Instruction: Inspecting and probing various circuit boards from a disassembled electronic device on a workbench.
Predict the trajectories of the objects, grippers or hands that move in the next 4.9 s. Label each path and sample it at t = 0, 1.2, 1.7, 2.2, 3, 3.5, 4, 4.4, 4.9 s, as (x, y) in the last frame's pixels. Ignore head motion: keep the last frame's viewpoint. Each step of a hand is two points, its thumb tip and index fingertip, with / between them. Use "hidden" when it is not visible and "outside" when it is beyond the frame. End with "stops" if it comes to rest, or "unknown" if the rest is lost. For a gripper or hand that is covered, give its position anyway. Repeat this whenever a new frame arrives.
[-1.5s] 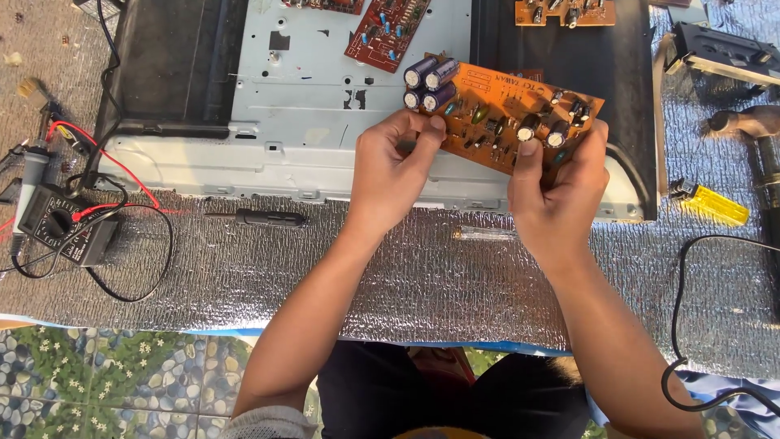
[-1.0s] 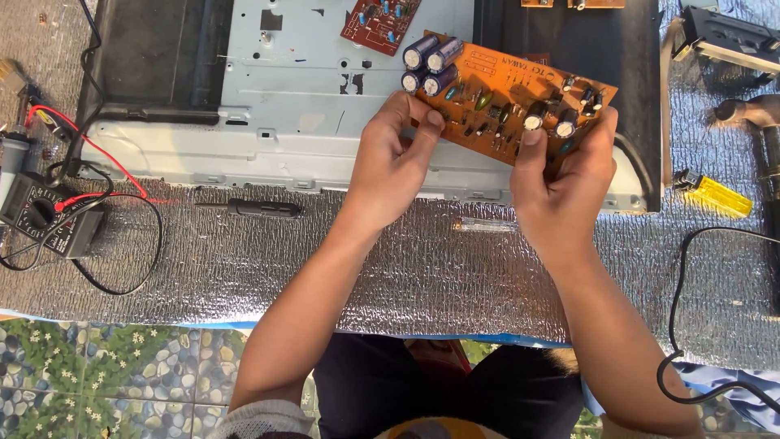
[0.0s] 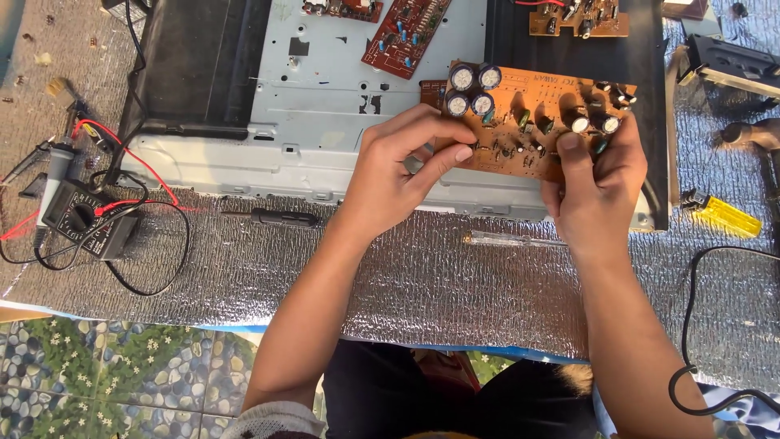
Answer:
orange circuit board with large capacitors: (537, 124) (535, 125) (536, 125) (531, 123) (522, 119) (520, 121) (510, 125) (490, 135) (482, 133)
clear-handled tester screwdriver: (512, 240) (512, 240) (512, 240) (512, 240) (512, 240) (512, 240) (512, 240) (512, 240) (603, 191)
left hand: (469, 151)/(475, 140) (472, 152)/(481, 149) (472, 152)/(475, 142) (460, 143)/(433, 70) (477, 157)/(430, 61) (472, 157)/(428, 64) (468, 148)/(441, 85) (436, 146)/(431, 113) (434, 145)/(432, 112)
right hand: (567, 130)/(577, 129) (573, 135)/(576, 114) (575, 136)/(578, 117) (579, 152)/(584, 122) (540, 159)/(568, 121) (538, 160)/(570, 118) (556, 157)/(566, 130) (515, 245)/(533, 223) (583, 191)/(622, 180)

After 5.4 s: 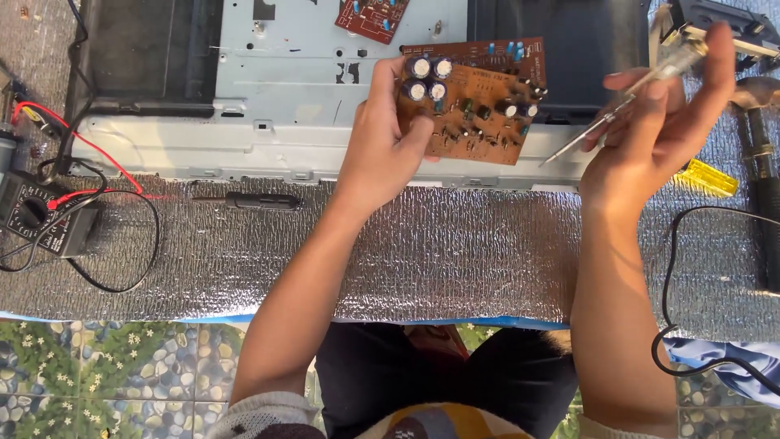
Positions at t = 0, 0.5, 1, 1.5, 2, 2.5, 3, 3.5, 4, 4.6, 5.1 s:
clear-handled tester screwdriver: (628, 100) (603, 123) (611, 110) (599, 120) (589, 122) (594, 114) (585, 124) (600, 115) (603, 115) (606, 118) (595, 114)
left hand: (423, 121)/(422, 72) (418, 120)/(431, 48) (418, 121)/(436, 54) stops
right hand: (656, 84)/(715, 37) (613, 121)/(670, 122) (622, 105)/(687, 92) (602, 121)/(664, 109) (594, 124)/(649, 112) (608, 112)/(668, 89) (595, 127)/(649, 109) (613, 115)/(675, 91) (617, 114)/(680, 89) (624, 116)/(688, 94) (607, 113)/(661, 89)

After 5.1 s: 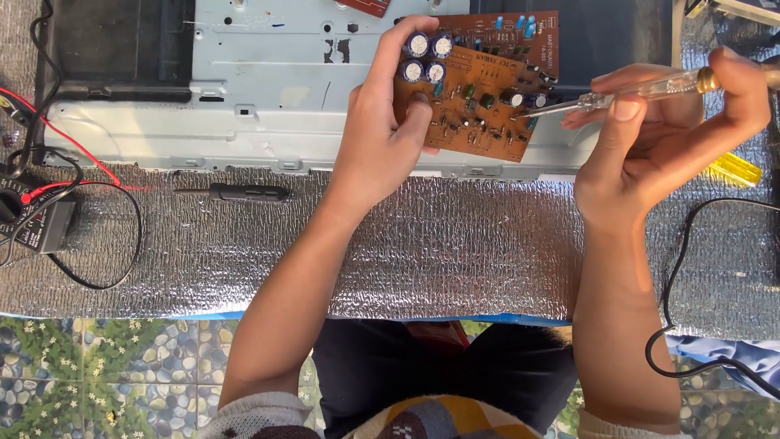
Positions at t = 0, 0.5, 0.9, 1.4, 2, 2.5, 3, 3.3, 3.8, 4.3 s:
orange circuit board with large capacitors: (467, 101) (468, 101) (471, 97) (489, 79) (492, 71) (494, 73) stops
clear-handled tester screwdriver: (619, 98) (620, 95) (664, 115) (662, 121) (575, 136) (581, 136) (587, 130) (587, 127) (581, 133) (580, 136)
left hand: (418, 106)/(436, 25) (420, 106)/(435, 27) (417, 105)/(432, 30) (421, 100)/(422, 21) (418, 107)/(410, 23) (420, 104)/(412, 21) (420, 99)/(410, 18) (416, 104)/(407, 17) (417, 107)/(410, 18) (420, 107)/(416, 20)
right hand: (635, 97)/(706, 69) (635, 92)/(707, 60) (686, 104)/outside (684, 102)/(738, 59) (529, 108)/(557, 80) (548, 110)/(561, 87) (564, 110)/(558, 93) (566, 111)/(557, 94) (549, 117)/(561, 90) (530, 116)/(561, 89)

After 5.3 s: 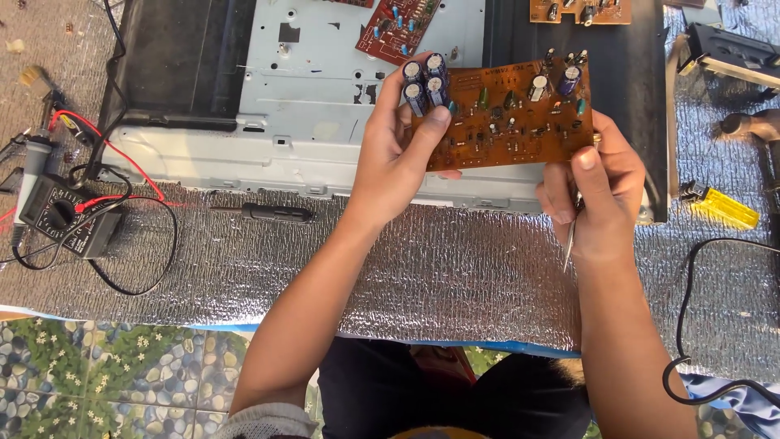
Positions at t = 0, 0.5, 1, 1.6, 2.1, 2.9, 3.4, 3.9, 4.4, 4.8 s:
orange circuit board with large capacitors: (503, 116) (504, 117) (518, 130) (325, 11) (278, 45) (289, 73) (291, 52) stops
clear-handled tester screwdriver: (575, 213) (577, 211) (590, 212) (619, 183) (587, 177) (593, 173) (599, 169) (568, 132) (570, 134) (592, 145)
red-brown circuit board with small blue capacitors: (476, 67) (476, 67) (476, 67) (476, 67) (476, 67) (476, 67) (476, 67) (468, 60) (471, 65) (495, 82)
left hand: (441, 112)/(431, 59) (452, 111)/(435, 62) (469, 148)/(458, 91) (282, 46)/(251, 20) (255, 71)/(222, 69) (276, 89)/(245, 71) (486, 150)/(447, 54) (452, 124)/(416, 43) (449, 133)/(428, 46) (468, 144)/(443, 54)
right hand: (582, 153)/(560, 112) (586, 150)/(561, 109) (610, 121)/(583, 103) (653, 127)/(652, 107) (619, 123)/(611, 115) (624, 123)/(631, 100) (620, 112)/(629, 95) (570, 66)/(567, 68) (585, 67)/(581, 66) (584, 92)/(590, 73)

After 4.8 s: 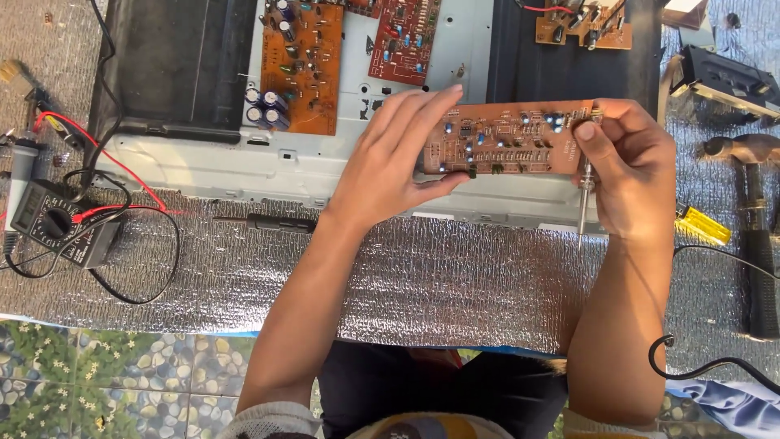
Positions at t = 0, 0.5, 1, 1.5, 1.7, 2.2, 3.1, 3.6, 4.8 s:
clear-handled tester screwdriver: (587, 178) (586, 172) (635, 137) (572, 143) (564, 144) (567, 149) (547, 162) (564, 167) (560, 161)
red-brown circuit board with small blue capacitors: (509, 139) (504, 137) (498, 137) stops
right hand: (584, 129)/(590, 110) (589, 115)/(596, 103) (696, 117)/(706, 91) (607, 152)/(624, 111) (599, 153)/(616, 113) (596, 148)/(616, 128) (567, 172)/(573, 152) (587, 179)/(597, 160) (570, 165)/(581, 149)

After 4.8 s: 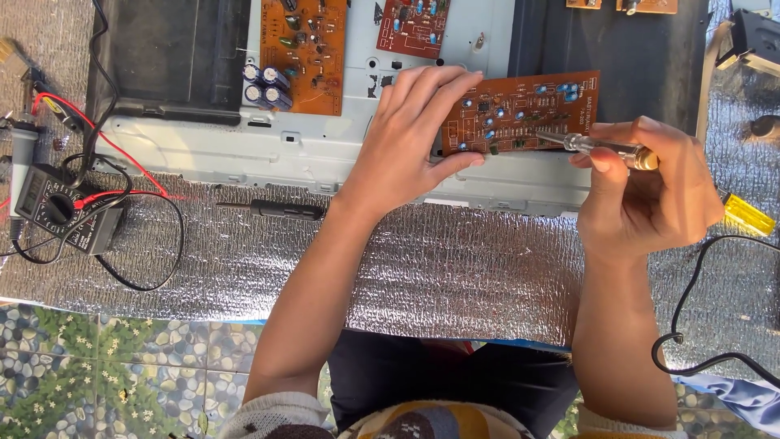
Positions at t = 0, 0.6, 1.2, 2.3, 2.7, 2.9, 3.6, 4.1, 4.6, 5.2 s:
clear-handled tester screwdriver: (596, 146) (589, 150) (580, 146) (565, 153) (571, 159) (648, 152) (608, 141) (613, 143) (608, 145) (598, 147)
right hand: (609, 151)/(621, 131) (618, 167)/(642, 138) (603, 160)/(617, 123) (584, 167)/(601, 141) (595, 173)/(614, 144) (673, 166)/(717, 136) (631, 148)/(653, 117) (630, 147)/(660, 121) (627, 148)/(649, 118) (606, 150)/(622, 120)

